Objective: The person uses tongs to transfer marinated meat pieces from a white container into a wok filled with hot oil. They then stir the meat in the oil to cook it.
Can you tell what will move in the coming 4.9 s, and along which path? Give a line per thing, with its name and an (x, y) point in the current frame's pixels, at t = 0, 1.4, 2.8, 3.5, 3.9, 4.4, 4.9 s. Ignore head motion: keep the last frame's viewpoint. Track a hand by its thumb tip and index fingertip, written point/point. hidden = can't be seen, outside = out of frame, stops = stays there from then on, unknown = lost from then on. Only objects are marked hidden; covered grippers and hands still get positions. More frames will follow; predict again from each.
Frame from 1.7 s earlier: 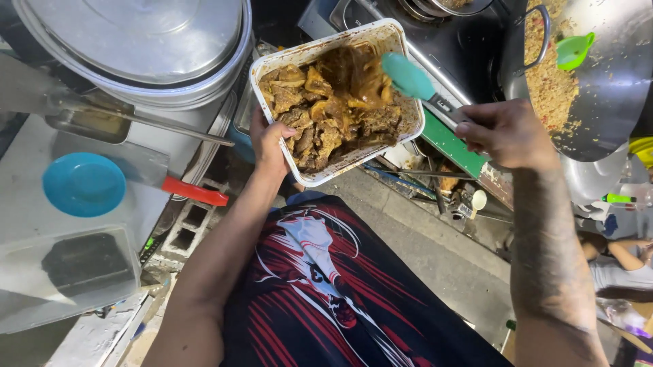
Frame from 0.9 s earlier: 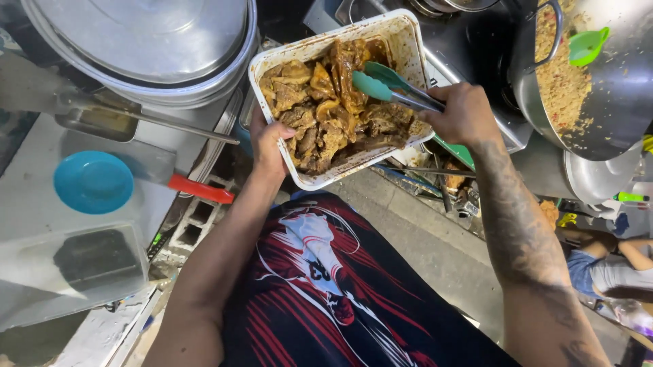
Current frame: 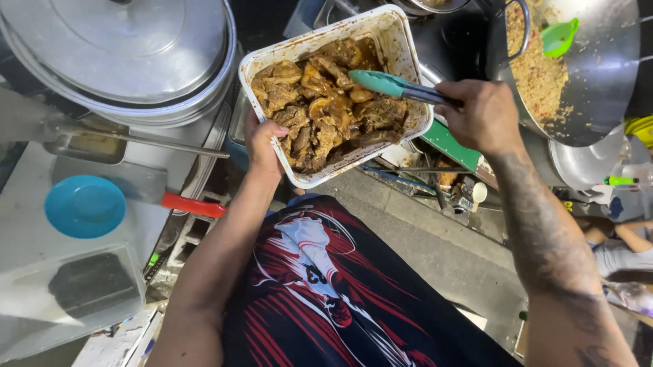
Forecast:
white container of marinated meat: (337, 96) (330, 93) (341, 113) (349, 110) (354, 103) (362, 90) (355, 72)
teal-tipped tongs: (406, 90) (425, 78) (387, 116) (413, 132) (461, 102) (410, 117) outside
marinated meat slice: hidden (345, 52) (326, 145) (345, 143) (378, 103) (379, 90) outside
left hand: (291, 127)/(259, 90) (283, 122)/(262, 90) (290, 142)/(260, 103) (295, 141)/(278, 99) (300, 134)/(290, 100) (325, 118)/(306, 86) (310, 103)/(294, 72)
right hand: (443, 112)/(436, 89) (466, 94)/(463, 94) (423, 124)/(411, 102) (447, 144)/(437, 131) (497, 121)/(499, 95) (455, 137)/(444, 118) outside

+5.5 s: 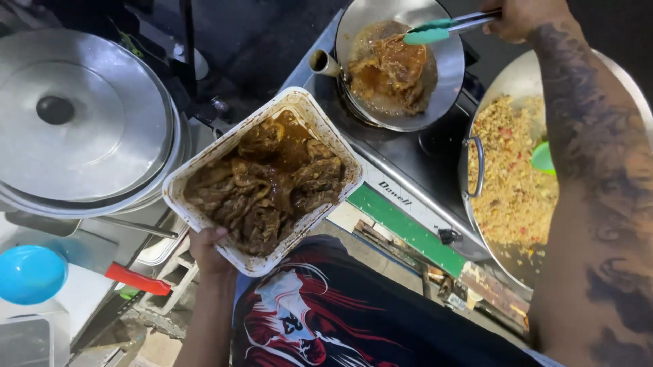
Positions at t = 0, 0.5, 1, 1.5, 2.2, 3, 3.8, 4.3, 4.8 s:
white container of marinated meat: (265, 181) (263, 174) (264, 178) (255, 196) (156, 319) outside outside outside outside
teal-tipped tongs: (452, 25) outside (427, 32) (439, 28) (199, 323) outside outside outside (8, 269)
marinated meat slice: (401, 59) (399, 30) (399, 30) hidden hidden hidden hidden hidden hidden
bright blue plastic bowl: (29, 274) (29, 274) (29, 274) (29, 274) (29, 274) (11, 290) outside outside outside
clear rectangular plastic tub: (26, 343) (26, 343) (26, 343) (26, 343) (26, 343) (26, 343) (26, 343) (19, 336) (40, 265)
left hand: (222, 235)/(210, 196) (227, 226)/(215, 202) (225, 234)/(223, 235) (208, 261)/(204, 234) outside outside outside outside outside
right hand: (488, 26)/(482, 13) (489, 8)/(490, 5) (463, 43)/(463, 37) (470, 57)/(487, 42) (225, 363)/(219, 333) (12, 317)/(43, 291) outside outside (58, 294)/(38, 288)

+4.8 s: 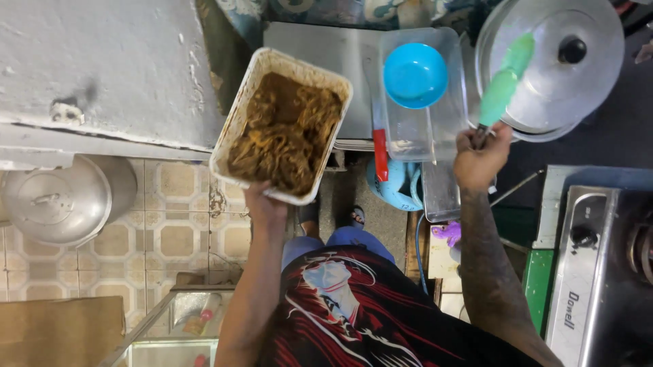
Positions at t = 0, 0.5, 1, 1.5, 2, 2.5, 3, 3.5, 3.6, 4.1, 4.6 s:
white container of marinated meat: (283, 125) (331, 82) (328, 80) (328, 80) (328, 80) (328, 80) (328, 80) hidden hidden hidden hidden
teal-tipped tongs: (496, 100) (535, 160) (397, 128) (298, 162) (386, 135) (391, 140) (287, 168) (148, 207) (70, 232) outside hidden
bright blue plastic bowl: (415, 75) (442, 132) (309, 127) (230, 188) (198, 202) (196, 204) (134, 268) outside outside outside outside
clear rectangular plastic tub: (421, 97) (444, 145) (321, 136) (243, 195) (209, 213) (207, 217) (157, 264) outside outside outside outside
red-handled cleaver: (379, 120) (379, 120) (379, 120) (379, 120) (380, 138) (391, 145) (279, 183) (146, 228) (78, 246) outside hidden
left hand: (263, 178)/(258, 157) (341, 132)/(315, 128) (318, 203)/(307, 193) (267, 254)/(248, 251) (247, 262)/(232, 262) (246, 268)/(231, 265) (194, 314)/(184, 314) outside outside outside outside
right hand: (464, 134)/(484, 125) (488, 176)/(515, 171) (373, 164)/(389, 148) (305, 197)/(314, 178) (373, 161)/(395, 152) (385, 175)/(398, 161) unknown

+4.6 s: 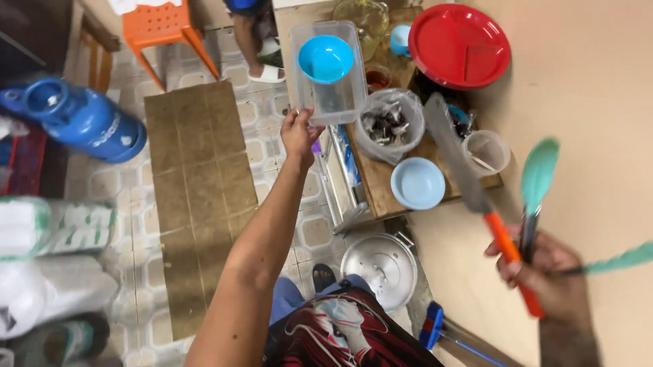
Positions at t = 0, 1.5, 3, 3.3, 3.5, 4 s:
teal-tipped tongs: (556, 229) outside outside outside outside (350, 326)
bright blue plastic bowl: (325, 58) outside stops
clear rectangular plastic tub: (329, 73) outside stops
red-handled cleaver: (476, 194) outside outside outside hidden hidden
left hand: (310, 109)/(305, 109) (299, 7)/(301, 16) outside/(295, 6) (279, 8)/(288, 15) (277, 27)/(288, 35) (302, 127)/(311, 130)
right hand: (505, 266)/(505, 234) outside outside outside outside (334, 295)/(325, 303)

